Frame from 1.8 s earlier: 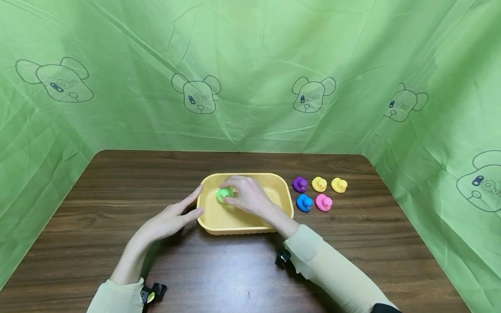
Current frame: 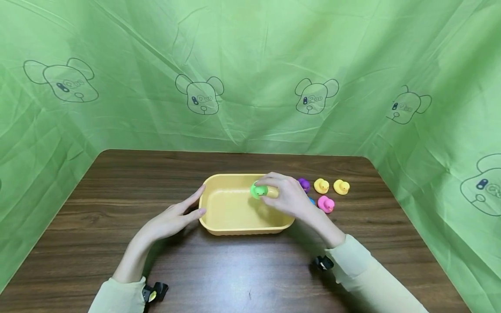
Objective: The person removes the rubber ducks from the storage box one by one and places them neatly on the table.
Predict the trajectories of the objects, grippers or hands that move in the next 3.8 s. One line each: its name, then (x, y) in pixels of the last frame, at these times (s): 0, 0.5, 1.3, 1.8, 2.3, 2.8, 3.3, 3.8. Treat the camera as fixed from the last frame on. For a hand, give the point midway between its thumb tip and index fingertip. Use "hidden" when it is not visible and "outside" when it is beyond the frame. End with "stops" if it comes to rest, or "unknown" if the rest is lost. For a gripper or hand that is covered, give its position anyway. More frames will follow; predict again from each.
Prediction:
green rubber duck: (258, 190) (270, 189) (293, 187) (310, 188) (326, 191) (339, 194) (344, 201) (345, 204)
right hand: (256, 193) (269, 191) (293, 189) (312, 191) (331, 193) (343, 195) (348, 201) (348, 205)

